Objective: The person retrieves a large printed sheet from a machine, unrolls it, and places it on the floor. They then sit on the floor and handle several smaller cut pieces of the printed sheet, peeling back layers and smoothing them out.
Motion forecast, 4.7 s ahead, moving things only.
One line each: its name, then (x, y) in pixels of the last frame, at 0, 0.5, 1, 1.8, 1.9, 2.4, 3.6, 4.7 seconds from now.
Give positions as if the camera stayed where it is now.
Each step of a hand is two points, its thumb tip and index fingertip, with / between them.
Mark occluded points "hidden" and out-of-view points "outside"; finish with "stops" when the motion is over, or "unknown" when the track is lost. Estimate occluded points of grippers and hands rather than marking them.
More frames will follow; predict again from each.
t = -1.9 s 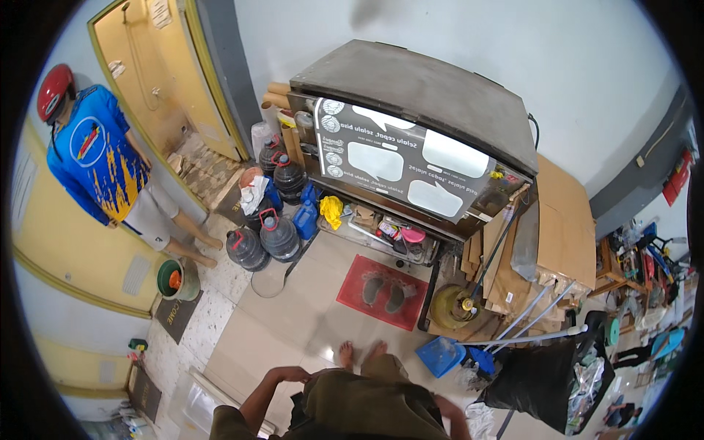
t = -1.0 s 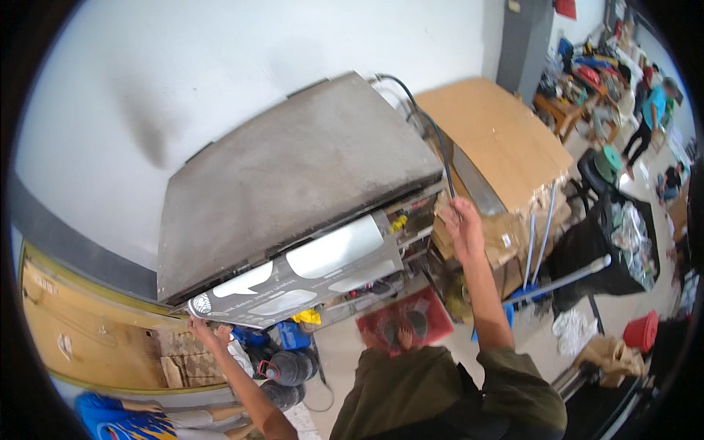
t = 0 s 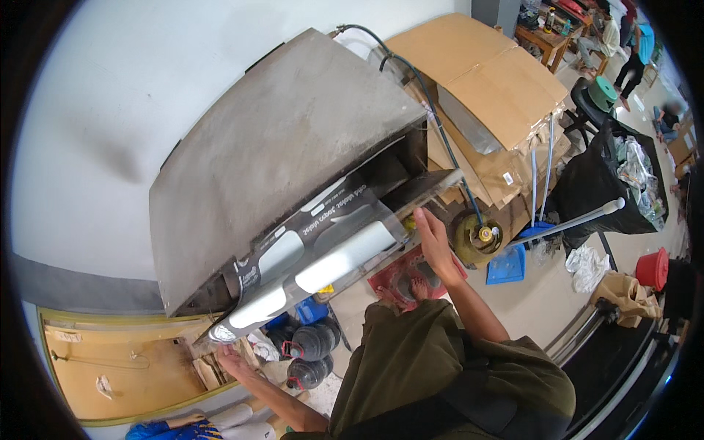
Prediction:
large printed transparent film sheet: (316, 251) (336, 261) (348, 259) (342, 293) (346, 289) (346, 298) (453, 394) (619, 315)
metal oven door: (339, 258) (359, 279) (359, 286) stops
left hand: (218, 344)/(219, 338) (282, 356)/(278, 354) (293, 357)/(297, 350) (288, 391)/(285, 384) (292, 386)/(291, 381) (296, 386)/(296, 381) outside/(265, 437) (655, 244)/(651, 213)
right hand: (419, 210)/(412, 216) (457, 276)/(443, 287) (455, 298)/(452, 303) (460, 334)/(455, 329) (462, 333)/(458, 325) (459, 343)/(459, 337) (544, 370)/(531, 368) unknown

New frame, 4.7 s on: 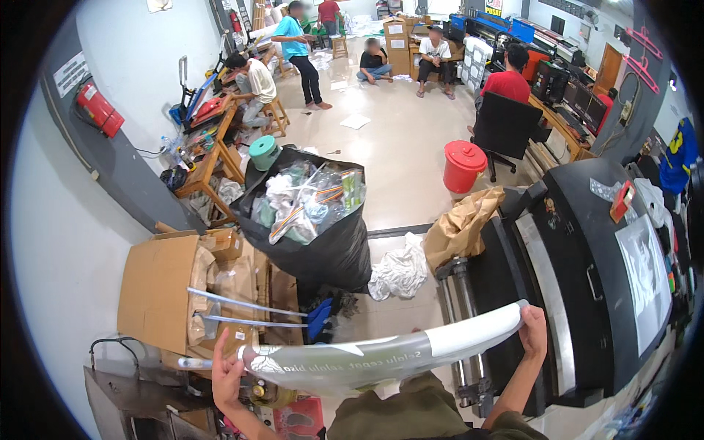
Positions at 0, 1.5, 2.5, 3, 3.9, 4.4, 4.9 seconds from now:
large printed transparent film sheet: (380, 361) (413, 90) (389, 48) (384, 40) (386, 29) stops
left hand: (247, 361)/(232, 333) (357, 81)/(350, 77) (347, 49)/(342, 47) (350, 36)/(338, 35) (358, 27)/(348, 26) (354, 26)/(345, 26) (350, 29)/(344, 29)
right hand: (525, 306)/(514, 315) (498, 103)/(496, 105) (444, 51)/(446, 53) (437, 46)/(439, 49) (428, 31)/(428, 35) (417, 27)/(418, 32) (416, 30)/(418, 32)

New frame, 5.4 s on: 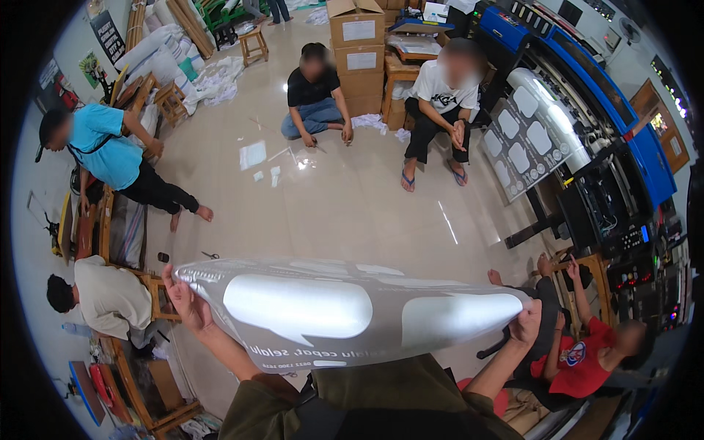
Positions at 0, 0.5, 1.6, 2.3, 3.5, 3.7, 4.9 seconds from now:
large printed transparent film sheet: (354, 308) (346, 239) (318, 250) (345, 283) (357, 257) stops
left hand: (185, 283)/(171, 264) (234, 224)/(231, 216) (215, 221)/(211, 216) (263, 333)/(252, 324) (323, 372)/(315, 365) (330, 390)/(325, 385) (341, 431)/(339, 430)
right hand: (522, 309)/(514, 302) (438, 202)/(431, 205) (408, 185)/(403, 185) (450, 295)/(445, 295) (381, 339)/(382, 335) (387, 352)/(388, 347) outside/(388, 439)

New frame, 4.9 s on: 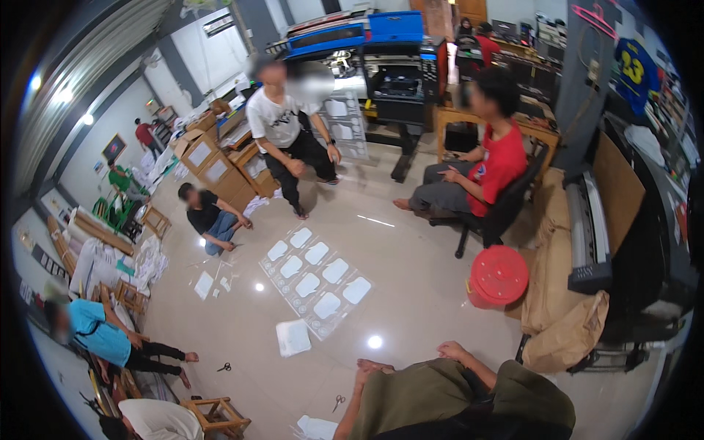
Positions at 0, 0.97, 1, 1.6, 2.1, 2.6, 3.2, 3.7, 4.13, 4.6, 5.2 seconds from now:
left hand: (377, 367)/(379, 370) (388, 438)/(385, 436) outside (405, 409)/(406, 402) (484, 370)/(483, 368) (426, 390)/(421, 395) (421, 328)/(420, 331) (430, 319)/(430, 325) (450, 315)/(452, 318) (450, 332)/(452, 337) (455, 431)/(458, 431)
right hand: (439, 348)/(439, 351) (460, 401)/(461, 400) (459, 399)/(459, 399) (503, 398)/(503, 399) (528, 385)/(528, 386) (506, 343)/(506, 344) (474, 297)/(474, 299) (491, 282)/(494, 284) (448, 250)/(448, 251) (450, 272)/(453, 272) (397, 349)/(399, 345)

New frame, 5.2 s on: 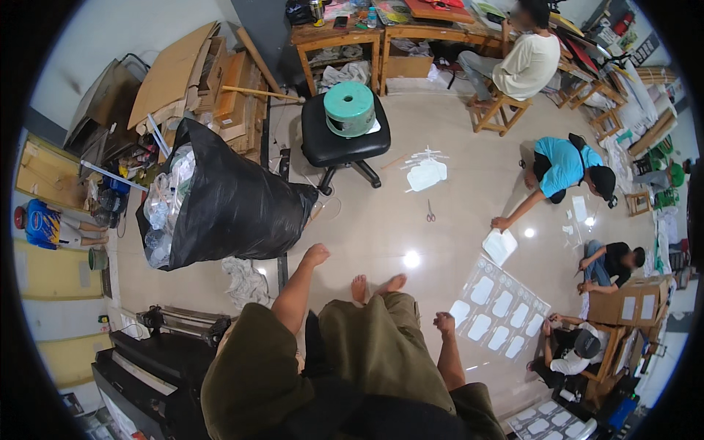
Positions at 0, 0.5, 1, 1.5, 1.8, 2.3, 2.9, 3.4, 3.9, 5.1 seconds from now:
small green plastic stool: (350, 109) (350, 109) (350, 109) (350, 109) (350, 109) (348, 106) (440, 147) (417, 213) (417, 192) (419, 190)
bunch of white film scraps: (375, 125) (375, 125) (375, 125) (375, 125) (375, 125) (375, 125) (375, 125) (361, 117) (362, 117) (345, 114)
left hand: (332, 256)/(329, 257) (347, 287)/(343, 289) (359, 219)/(349, 219) (371, 129)/(353, 110) (373, 134)/(356, 112) (310, 149)/(302, 146) (348, 137)/(332, 131) (357, 121)/(356, 116) (359, 107)/(354, 101) (335, 115)/(333, 109)
right hand: (438, 312)/(436, 314) (432, 243)/(433, 245) (461, 192)/(461, 195) (409, 221)/(410, 226) (403, 198)/(407, 201) (344, 123)/(336, 100) (424, 153)/(456, 142) (409, 213)/(441, 216) (400, 202)/(433, 193) (404, 202)/(432, 185)

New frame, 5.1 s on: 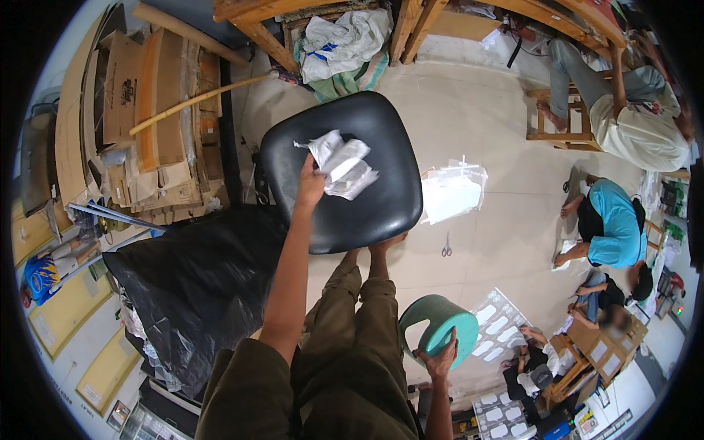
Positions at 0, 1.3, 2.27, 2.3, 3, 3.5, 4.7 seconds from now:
small green plastic stool: (439, 332) (354, 167) stops
bunch of white film scraps: (342, 165) (349, 260) (320, 305) (316, 309) (280, 333) (137, 320) hidden
left hand: (322, 171)/(318, 155) (336, 275)/(338, 262) (287, 311)/(300, 310) (278, 315)/(292, 315) (212, 337)/(231, 348) (148, 336)/(139, 334) (357, 236)/(343, 194)
right hand: (416, 352)/(456, 329) (350, 281)/(351, 264) (324, 334)/(325, 320) (319, 337)/(319, 324) (268, 367)/(283, 361) (250, 372)/(246, 354) (423, 327)/(423, 322)

